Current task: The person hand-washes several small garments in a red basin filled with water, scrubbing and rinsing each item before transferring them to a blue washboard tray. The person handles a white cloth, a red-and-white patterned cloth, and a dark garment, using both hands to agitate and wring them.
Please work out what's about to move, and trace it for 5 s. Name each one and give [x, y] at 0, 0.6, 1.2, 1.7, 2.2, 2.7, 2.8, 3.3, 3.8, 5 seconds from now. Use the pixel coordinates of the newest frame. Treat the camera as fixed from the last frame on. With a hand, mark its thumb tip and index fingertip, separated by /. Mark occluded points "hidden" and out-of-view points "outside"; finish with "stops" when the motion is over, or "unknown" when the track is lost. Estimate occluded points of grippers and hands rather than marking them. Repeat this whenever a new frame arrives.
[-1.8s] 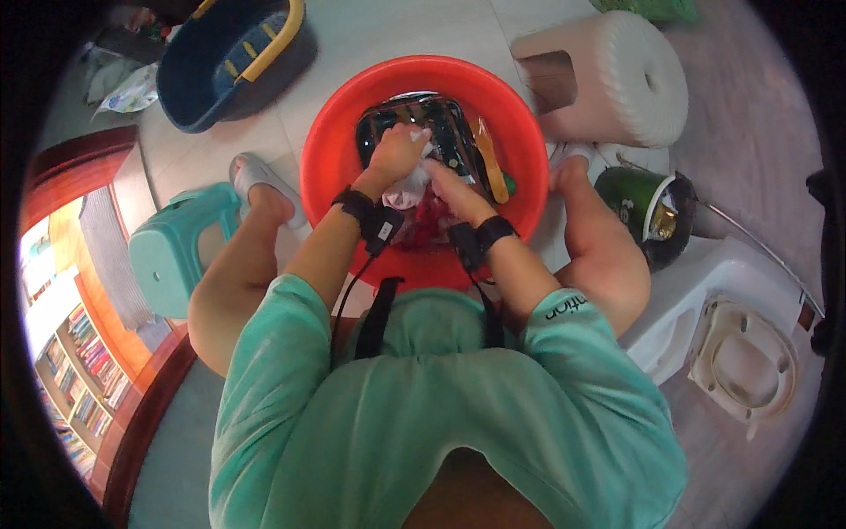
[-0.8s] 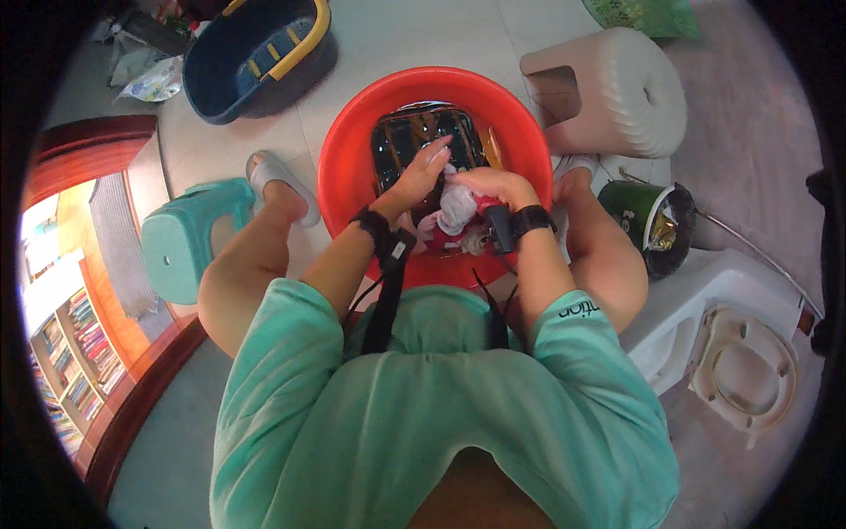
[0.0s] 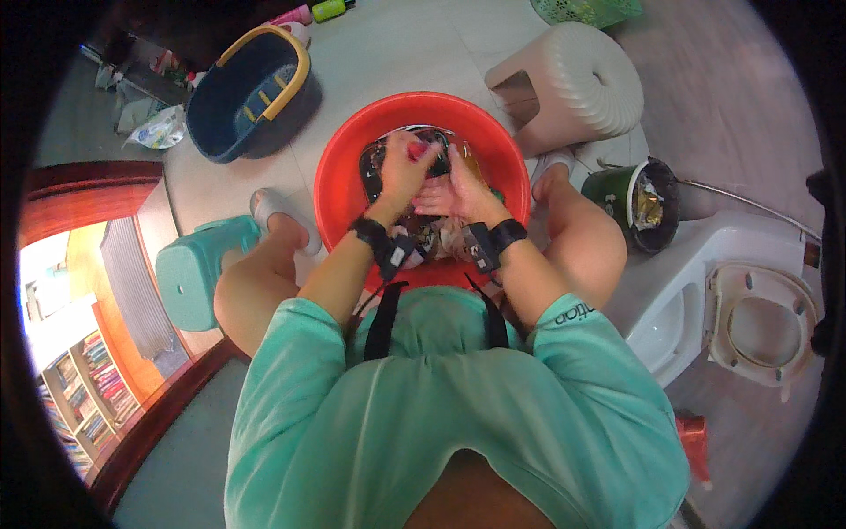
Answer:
red-and-white printed garment: [419, 153] [436, 170] [443, 174] [437, 179] [434, 192] [437, 184] [438, 186] [423, 180] [422, 167] [433, 172]
left hand: [437, 151]/[425, 148] [439, 152]/[428, 152] [445, 163]/[442, 165] [439, 155]/[437, 155] [422, 147]/[424, 155] [423, 142]/[431, 155] [428, 147]/[433, 154] [385, 151]/[397, 164] [408, 157]/[417, 157] [430, 145]/[416, 133]
right hand: [447, 148]/[419, 172] [445, 153]/[432, 152] [450, 161]/[433, 156] [422, 178]/[418, 175] [432, 177]/[422, 179] [435, 173]/[423, 174] [437, 174]/[425, 175] [427, 168]/[422, 166] [432, 183]/[424, 174] [448, 146]/[430, 150]

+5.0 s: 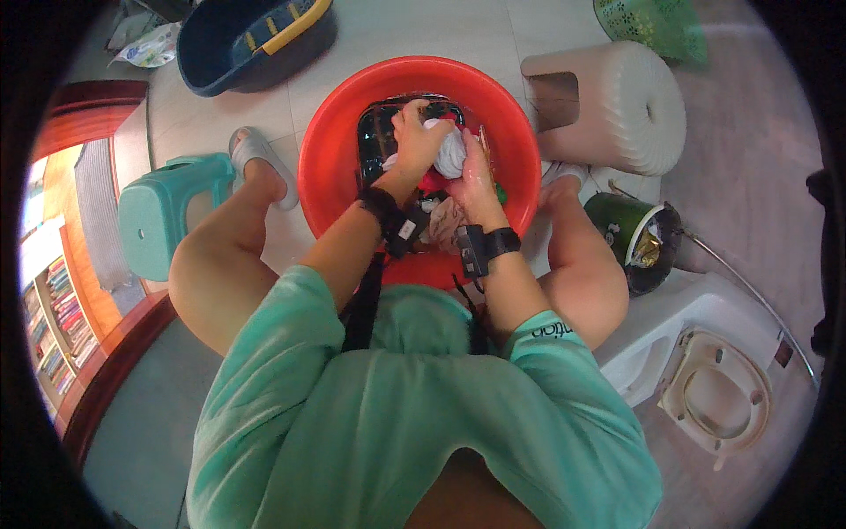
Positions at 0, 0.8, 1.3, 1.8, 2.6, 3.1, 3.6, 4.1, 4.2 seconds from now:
red-and-white printed garment: [443, 152] [432, 148] [429, 129] [429, 127] [422, 135] [424, 143] [432, 117] [475, 156] [467, 155]
left hand: [448, 124]/[435, 105] [421, 132]/[424, 118] [417, 121]/[410, 100] [388, 116]/[393, 98] [407, 118]/[408, 102] [411, 107]/[403, 104] [346, 98]/[363, 76] [439, 189]/[421, 192] [449, 169]/[425, 156]
right hand: [467, 128]/[444, 126] [469, 127]/[454, 123] [467, 123]/[461, 121] [485, 112]/[475, 111] [446, 118]/[441, 121] [451, 118]/[449, 112] [542, 114]/[517, 107] [537, 124]/[508, 110] [522, 119]/[494, 109]

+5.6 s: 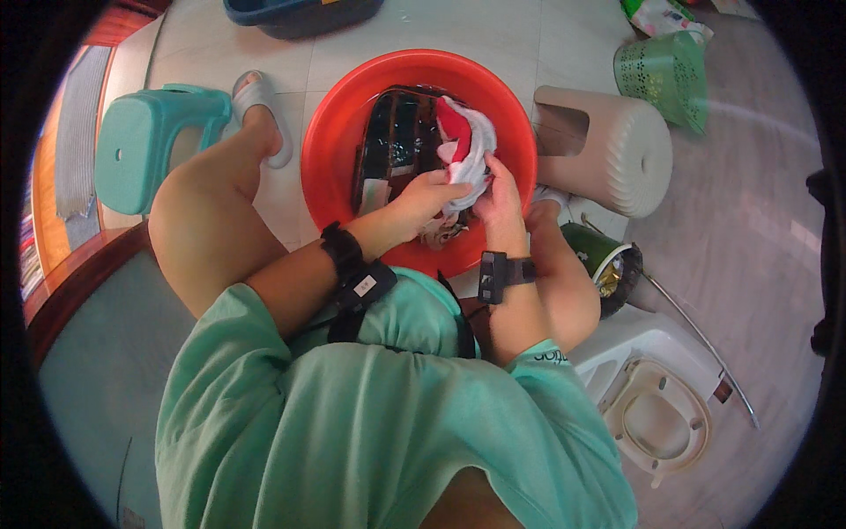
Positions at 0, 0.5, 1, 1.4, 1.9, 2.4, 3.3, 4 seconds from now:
red-and-white printed garment: [465, 149] [448, 158] [458, 144] [443, 141] [467, 145] [477, 138] [472, 134] [464, 139]
left hand: [467, 189]/[469, 187] [443, 144]/[437, 132] [417, 145]/[413, 116] [448, 145]/[458, 112] [440, 130]/[472, 116] [433, 100]/[474, 107] [406, 162]/[401, 150] [365, 206]/[362, 186]
right hand: [485, 151]/[478, 144] [477, 159]/[480, 146] [534, 153]/[522, 138] [487, 152]/[455, 153] [494, 148]/[486, 130] [539, 141]/[512, 127] [508, 130]/[486, 109] [488, 140]/[472, 122]

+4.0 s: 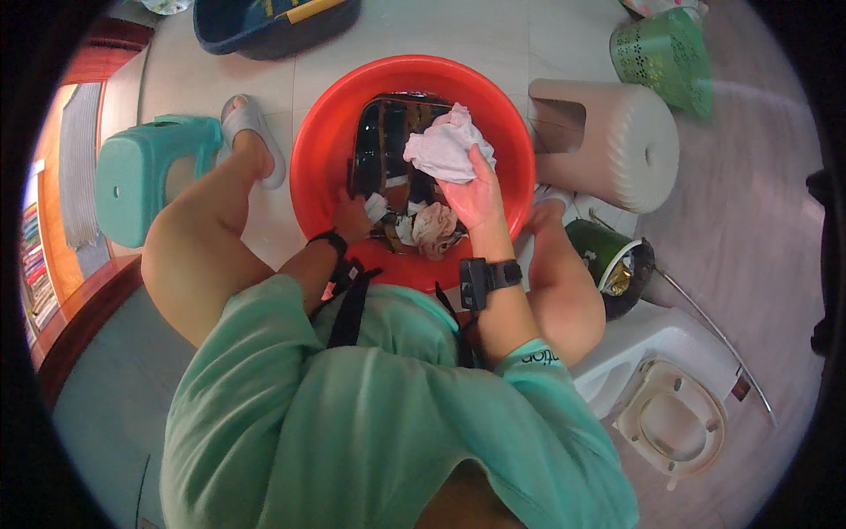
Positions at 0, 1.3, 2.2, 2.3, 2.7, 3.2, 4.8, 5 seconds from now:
red-and-white printed garment: [449, 145] [438, 152] [435, 155] [434, 151] [442, 151] [439, 166] [423, 154] [434, 156]
small white-and-green cloth: [375, 208] [378, 186] [372, 211] [371, 214] [369, 224] stops
left hand: [364, 219]/[359, 199] [380, 205]/[370, 179] [426, 136]/[419, 131] [429, 143]/[425, 135] [445, 155]/[439, 148] [428, 141]/[423, 139] [383, 118]/[383, 127] [408, 129]/[403, 135]
right hand: [475, 144]/[457, 127] [478, 143]/[449, 132] [440, 149]/[419, 138] [437, 150]/[419, 137] [443, 154]/[421, 143] [431, 164]/[413, 151] [434, 178]/[428, 168] [451, 167]/[433, 160]

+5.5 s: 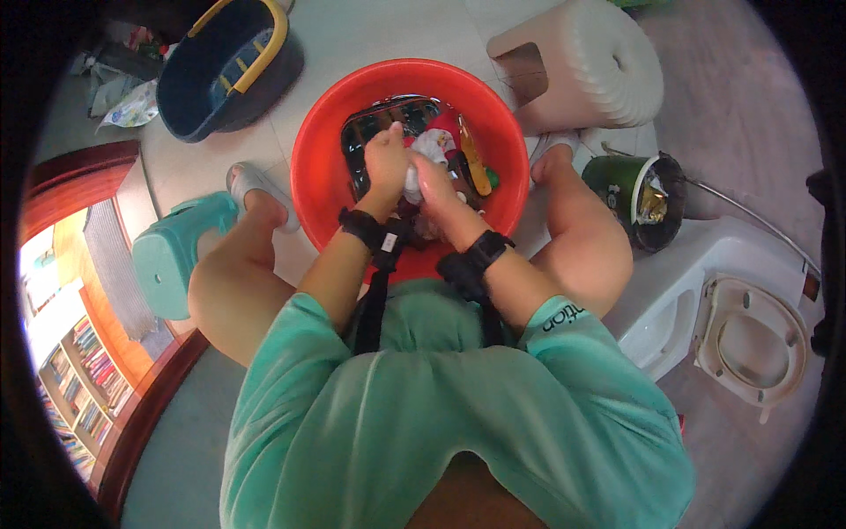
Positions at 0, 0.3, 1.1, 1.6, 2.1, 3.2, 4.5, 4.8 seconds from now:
red-and-white printed garment: [426, 156] [440, 149] [436, 148] [407, 135] [418, 151] [399, 185] [413, 165] [419, 176]
small white-and-green cloth: [384, 232] [384, 232] [384, 232] [384, 232] [384, 232] [384, 232] [360, 159] [384, 155]
left hand: [402, 124]/[403, 143] [438, 147]/[437, 144] [367, 122]/[385, 145] [366, 125]/[374, 133] [437, 176]/[427, 160] [359, 123]/[384, 132] [368, 182]/[361, 172] [396, 174]/[403, 161]
right hand: [414, 146]/[400, 151] [439, 132]/[425, 139] [406, 132]/[387, 141] [368, 168]/[367, 157] [424, 125]/[402, 125] [410, 129]/[391, 144] [426, 179]/[438, 170] [422, 153]/[423, 156]

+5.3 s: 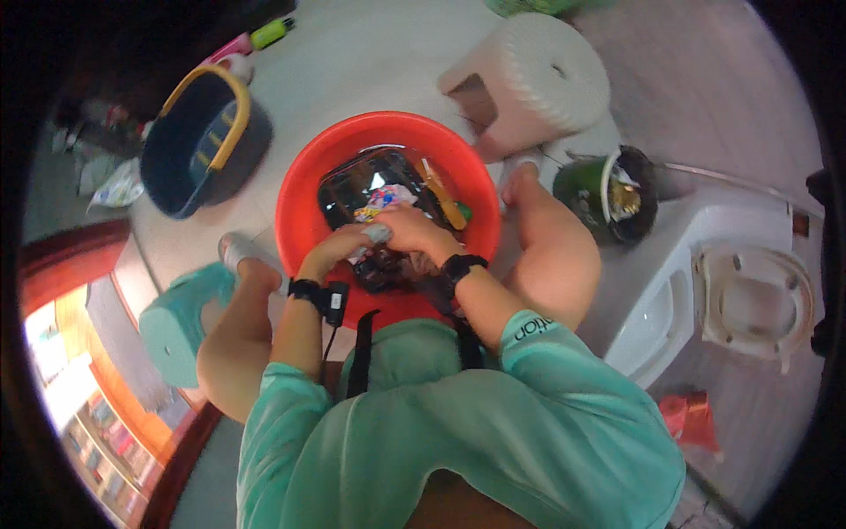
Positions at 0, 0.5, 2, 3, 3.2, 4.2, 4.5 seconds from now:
red-and-white printed garment: [386, 202] [386, 202] [386, 202] [391, 216] [378, 210] [407, 192] [372, 188]
small white-and-green cloth: [375, 234] [362, 225] [361, 203] [277, 193] [264, 191] stops
dark plaid garment: [370, 184] [370, 184] [370, 184] [370, 184] [370, 184] [381, 240] [397, 267]
left hand: [374, 243]/[380, 236] [343, 204]/[363, 210] [343, 178]/[337, 160] [287, 152]/[284, 140] [378, 182]/[367, 169] [362, 198]/[354, 181] [367, 236]/[364, 236]
right hand: [380, 237]/[378, 225] [376, 221]/[375, 214] [374, 191]/[367, 186] [403, 214]/[398, 199] [395, 196]/[380, 186] [411, 167]/[399, 168] [384, 180]/[376, 170]

